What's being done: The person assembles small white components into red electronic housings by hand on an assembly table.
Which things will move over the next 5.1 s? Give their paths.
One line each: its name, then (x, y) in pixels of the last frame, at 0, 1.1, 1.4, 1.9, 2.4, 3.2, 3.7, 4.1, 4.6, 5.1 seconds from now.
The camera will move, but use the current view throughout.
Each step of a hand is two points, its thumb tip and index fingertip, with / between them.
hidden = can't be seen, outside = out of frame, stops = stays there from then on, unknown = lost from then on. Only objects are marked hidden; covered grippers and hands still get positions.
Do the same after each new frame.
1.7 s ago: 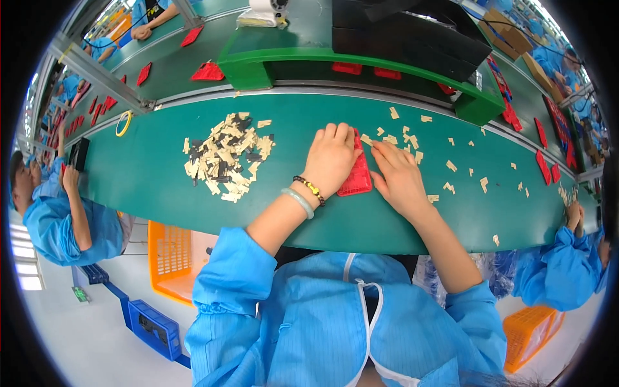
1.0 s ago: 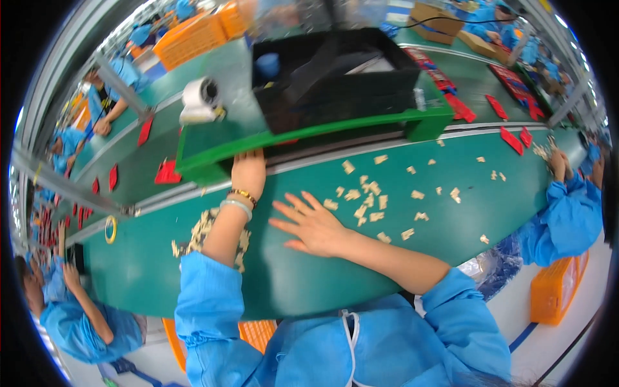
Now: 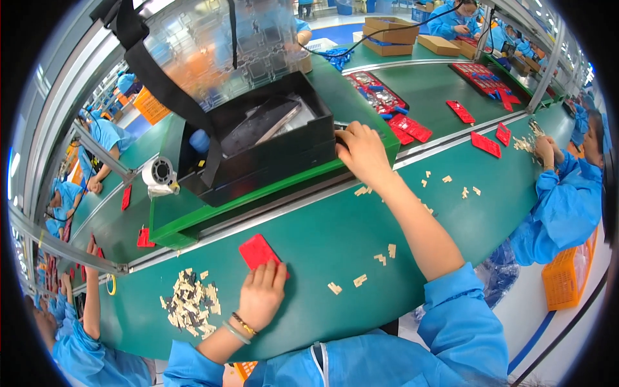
red plastic housing: (263, 257) (282, 287) (278, 291) stops
small black adhesive piece with cream backing: hidden hidden hidden hidden hidden hidden (259, 268) (263, 271) (267, 279) (271, 288)
left hand: (279, 284)/(281, 263) (200, 286)/(195, 280) (201, 298)/(196, 297) (190, 291)/(187, 290) (191, 287)/(186, 283) (192, 295)/(191, 288) (250, 267)/(253, 266) (262, 277)/(267, 274) (269, 293)/(263, 287) (266, 297)/(265, 290)
right hand: (336, 148)/(338, 138) (298, 311)/(287, 296) (287, 269)/(277, 254) (263, 217)/(255, 204) (274, 272)/(256, 260) unknown

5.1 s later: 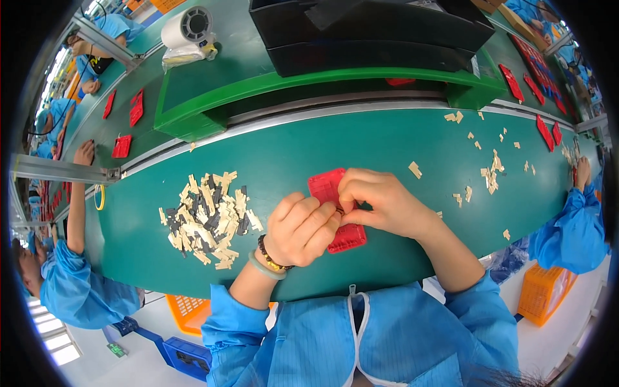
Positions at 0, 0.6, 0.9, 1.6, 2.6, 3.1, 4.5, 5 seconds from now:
red plastic housing: (338, 210) (338, 210) (338, 210) (344, 209) (349, 204) (359, 219) hidden hidden
small black adhesive piece with cream backing: (339, 210) hidden hidden (332, 175) (336, 169) hidden hidden hidden
small black adhesive piece with cream backing: hidden hidden hidden hidden hidden hidden (281, 188) (323, 196)
left hand: (330, 221)/(334, 212) (312, 189)/(318, 176) (300, 181)/(299, 163) (344, 218)/(340, 196) (347, 211)/(339, 190) (351, 186)/(346, 171) (285, 193)/(278, 175) (304, 184)/(315, 188)
right hand: (342, 220)/(353, 206) (335, 192)/(336, 184) (324, 181)/(324, 172) (336, 170)/(341, 173) (352, 185)/(349, 169) (371, 238)/(368, 224) (326, 216)/(321, 197) (335, 193)/(332, 191)

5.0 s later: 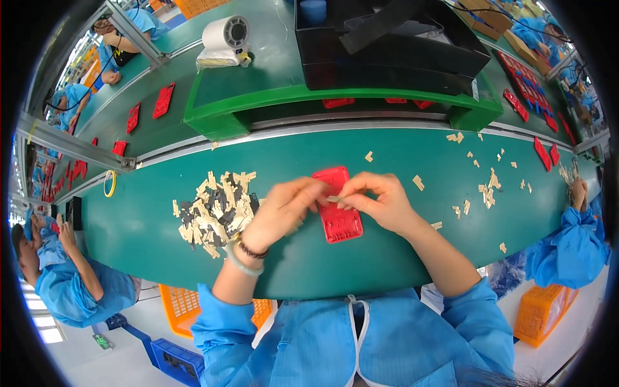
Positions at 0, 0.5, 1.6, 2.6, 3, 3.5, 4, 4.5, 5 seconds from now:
small black adhesive piece with cream backing: (333, 199) (348, 178) (345, 193) hidden hidden (329, 176) stops
left hand: (316, 188)/(325, 193) (340, 204)/(339, 190) (339, 197)/(344, 194) (339, 206)/(345, 197) (318, 192)/(325, 165) (342, 215)/(335, 192) (339, 215)/(335, 190) (343, 198)/(338, 168) (349, 192)/(339, 178)
right hand: (344, 197)/(342, 195) (351, 182)/(351, 171) (349, 195)/(348, 184) (377, 211)/(379, 199) (338, 188)/(342, 178) (332, 170)/(337, 173) (332, 173)/(336, 171) (377, 190)/(372, 174) (405, 170)/(411, 141)

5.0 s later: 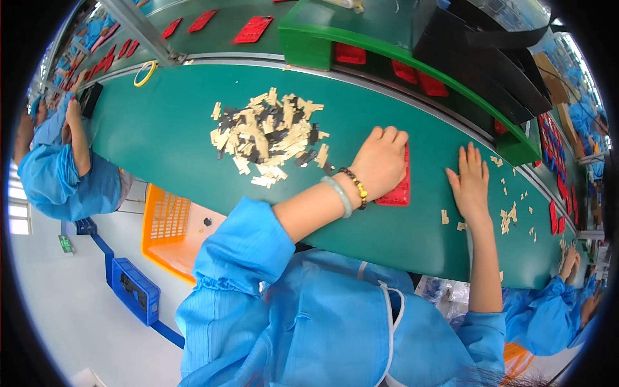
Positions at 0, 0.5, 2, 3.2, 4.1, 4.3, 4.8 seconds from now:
red plastic housing: (397, 179) (382, 167) hidden hidden hidden hidden hidden
small black adhesive piece with cream backing: hidden hidden hidden (367, 181) (420, 147) (410, 151) (416, 170)
left hand: (400, 165)/(395, 149) (383, 208)/(392, 169) (350, 112)/(346, 104) (361, 179)/(370, 171) (410, 157)/(415, 155) (404, 155)/(406, 154) (406, 171)/(412, 160)
right hand: (448, 170)/(462, 148) (403, 166)/(400, 147) (384, 186)/(390, 163) (400, 197)/(396, 175) (425, 154)/(430, 147) (416, 156)/(419, 149) (434, 163)/(438, 157)

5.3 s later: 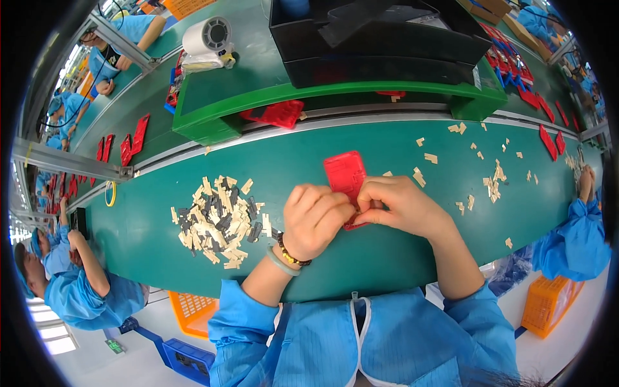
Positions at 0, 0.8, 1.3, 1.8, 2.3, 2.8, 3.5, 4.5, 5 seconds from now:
red plastic housing: (348, 188) (355, 192) (358, 191) (357, 190) (363, 195) (289, 112) hidden hidden hidden
red housing with window: hidden hidden hidden (161, 151) (161, 151) (162, 151) (325, 225) (344, 230) (344, 230)
small black adhesive piece with cream backing: (354, 214) (345, 156) (340, 160) (349, 156) hidden hidden hidden hidden hidden
small black adhesive piece with cream backing: hidden hidden hidden hidden hidden hidden hidden (333, 174) (334, 186)
left hand: (347, 211)/(348, 209) (345, 195)/(346, 177) (350, 197)/(348, 180) (345, 188)/(348, 168) (356, 178)/(352, 164) (169, 159)/(162, 136) (274, 230)/(280, 215) (332, 187)/(330, 172) (335, 192)/(335, 188)
right hand: (359, 220)/(372, 208) (349, 155)/(354, 160) (347, 156)/(350, 157) (359, 166)/(359, 152) (372, 226)/(372, 213) (314, 122)/(305, 110) (322, 218)/(302, 194) (340, 171)/(343, 166) (341, 187)/(342, 184)

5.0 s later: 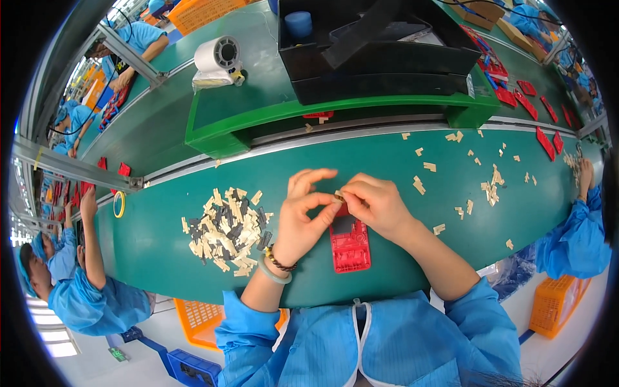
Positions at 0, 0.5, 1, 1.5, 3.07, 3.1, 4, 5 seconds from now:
red housing with window: (349, 238) (349, 238) (349, 238) (351, 237) (358, 236) (358, 237) (377, 233) (179, 139)
small black adhesive piece with cream backing: (339, 196) (349, 214) (338, 198) (348, 207) (346, 205) (344, 205) hidden hidden
left hand: (340, 201)/(340, 198) (340, 219)/(342, 211) (330, 206)/(339, 188) (339, 237)/(346, 219) (354, 244)/(352, 220) (354, 244)/(352, 220) (369, 220)/(359, 212) (253, 170)/(253, 166)
right hand: (345, 197)/(346, 194) (357, 208)/(355, 196) (370, 194)/(369, 180) (352, 205)/(355, 209) (351, 203)/(354, 203) (350, 203)/(354, 203) (378, 264)/(376, 252) unknown

